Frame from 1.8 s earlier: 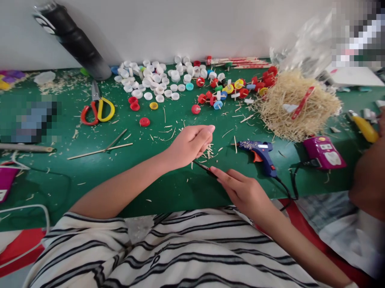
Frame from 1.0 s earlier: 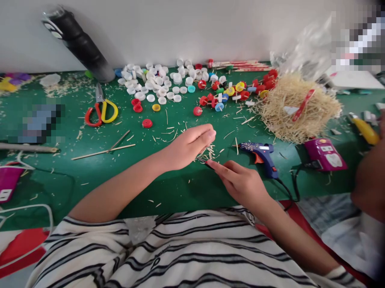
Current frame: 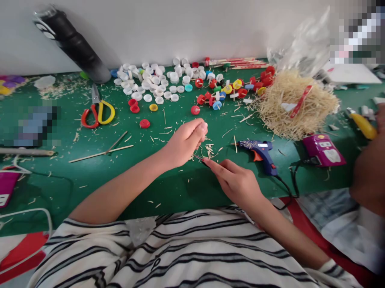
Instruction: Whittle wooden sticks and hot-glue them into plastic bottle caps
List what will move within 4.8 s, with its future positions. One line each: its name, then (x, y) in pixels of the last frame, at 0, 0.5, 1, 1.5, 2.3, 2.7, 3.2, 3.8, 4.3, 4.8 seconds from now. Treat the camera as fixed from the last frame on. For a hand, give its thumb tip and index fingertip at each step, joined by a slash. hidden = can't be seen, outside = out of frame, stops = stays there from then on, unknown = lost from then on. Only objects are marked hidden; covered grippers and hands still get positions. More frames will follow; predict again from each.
slim craft knife: (205, 162) (204, 163) (205, 163) (201, 161) (206, 163) (207, 166) (206, 166) (208, 169) (210, 171) (212, 174)
left hand: (209, 122)/(199, 138) (205, 117)/(196, 133) (203, 115)/(194, 130) (200, 116)/(194, 131) (206, 116)/(196, 134) (206, 118)/(197, 135) (203, 117)/(196, 133) (207, 117)/(195, 134) (212, 126)/(201, 142) (213, 129)/(202, 145)
right hand: (219, 170)/(204, 160) (217, 170)/(204, 160) (217, 172)/(205, 160) (213, 169)/(200, 158) (217, 171)/(205, 161) (220, 174)/(208, 162) (217, 173)/(205, 161) (221, 177)/(208, 165) (213, 171)/(199, 160) (227, 185)/(213, 172)

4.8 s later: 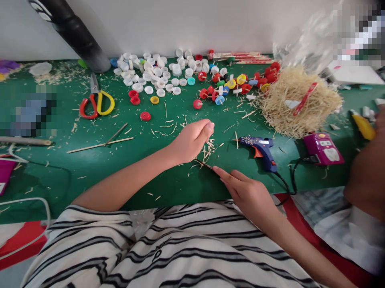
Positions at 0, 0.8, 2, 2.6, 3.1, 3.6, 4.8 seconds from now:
slim craft knife: (212, 169) (216, 157) (206, 159) (204, 157) (207, 157) (217, 152) (212, 155)
left hand: (216, 122)/(204, 139) (200, 98)/(190, 125) (203, 104)/(194, 124) (202, 104)/(191, 124) (203, 103)/(191, 122) (199, 111)/(192, 127) (201, 117)/(183, 130)
right hand: (227, 180)/(213, 167) (217, 159)/(208, 150) (211, 163)/(204, 153) (210, 164)/(202, 153) (213, 163)/(206, 153) (217, 154)/(211, 145) (215, 158)/(207, 147)

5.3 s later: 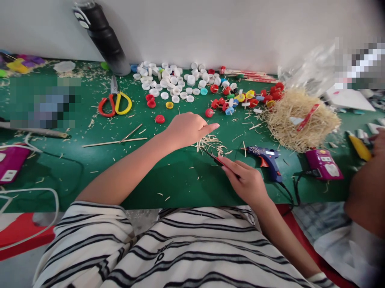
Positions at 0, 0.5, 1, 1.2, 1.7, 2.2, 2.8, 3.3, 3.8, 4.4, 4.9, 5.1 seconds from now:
slim craft knife: (221, 162) (215, 156) (215, 162) (214, 156) (214, 160) (216, 163) (215, 160) (215, 159) (214, 162) (213, 152) (217, 159) (214, 157)
left hand: (217, 125)/(193, 133) (218, 125)/(196, 135) (214, 124)/(193, 133) (216, 124)/(194, 133) (213, 122)/(193, 130) (212, 123)/(194, 130) (211, 124)/(193, 129) (211, 124)/(194, 129) (209, 124)/(192, 129) (208, 127)/(194, 130) (208, 126)/(193, 129) (211, 128)/(196, 130)
right hand: (226, 167)/(218, 157) (220, 161)/(213, 150) (220, 165)/(212, 156) (219, 161)/(213, 150) (219, 166)/(212, 155) (221, 168)/(213, 157) (221, 165)/(213, 154) (219, 164)/(211, 154) (218, 167)/(211, 157) (217, 155)/(209, 146) (222, 164)/(214, 153) (218, 161)/(209, 151)

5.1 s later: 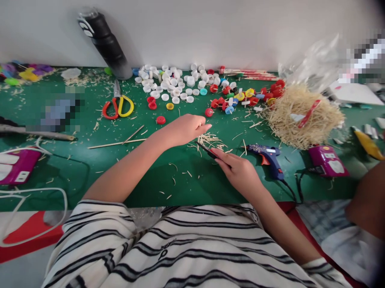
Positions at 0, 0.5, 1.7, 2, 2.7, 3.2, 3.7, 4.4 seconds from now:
slim craft knife: (214, 156) (216, 156) (214, 157) (215, 157) (214, 161) (212, 156) (213, 161) (215, 164)

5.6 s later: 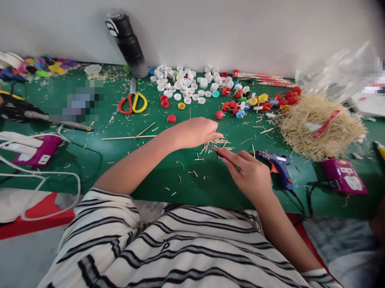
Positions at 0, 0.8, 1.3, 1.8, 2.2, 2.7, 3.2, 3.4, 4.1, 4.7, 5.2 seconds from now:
slim craft knife: (224, 157) (224, 163) (229, 164) (232, 165) (222, 153) (224, 159) (224, 158) (221, 153) (222, 161) stops
left hand: (221, 136)/(206, 137) (218, 132)/(201, 133) (218, 134)/(202, 133) (218, 136)/(203, 137) (217, 132)/(201, 134) (218, 133)/(203, 133) (219, 132)/(202, 132) (219, 131)/(201, 131) (217, 131)/(200, 130) (218, 132)/(201, 131) (220, 137)/(203, 136)
right hand: (226, 158)/(220, 149) (227, 169)/(221, 159) (232, 165)/(225, 157) (235, 166)/(226, 156) (225, 155)/(217, 146) (227, 164)/(220, 153) (227, 161)/(220, 151) (225, 157)/(218, 147) (226, 166)/(219, 156) (228, 169)/(220, 159) (224, 168)/(218, 158)

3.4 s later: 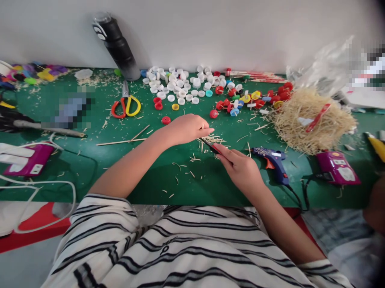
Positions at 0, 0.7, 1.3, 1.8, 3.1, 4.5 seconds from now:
slim craft knife: (217, 152) (218, 160) (220, 163) (218, 162) (218, 163) (221, 165)
right hand: (220, 156)/(214, 146) (222, 165)/(215, 155) (224, 168)/(217, 158) (221, 167)/(214, 157) (223, 167)/(216, 157) (225, 170)/(218, 160)

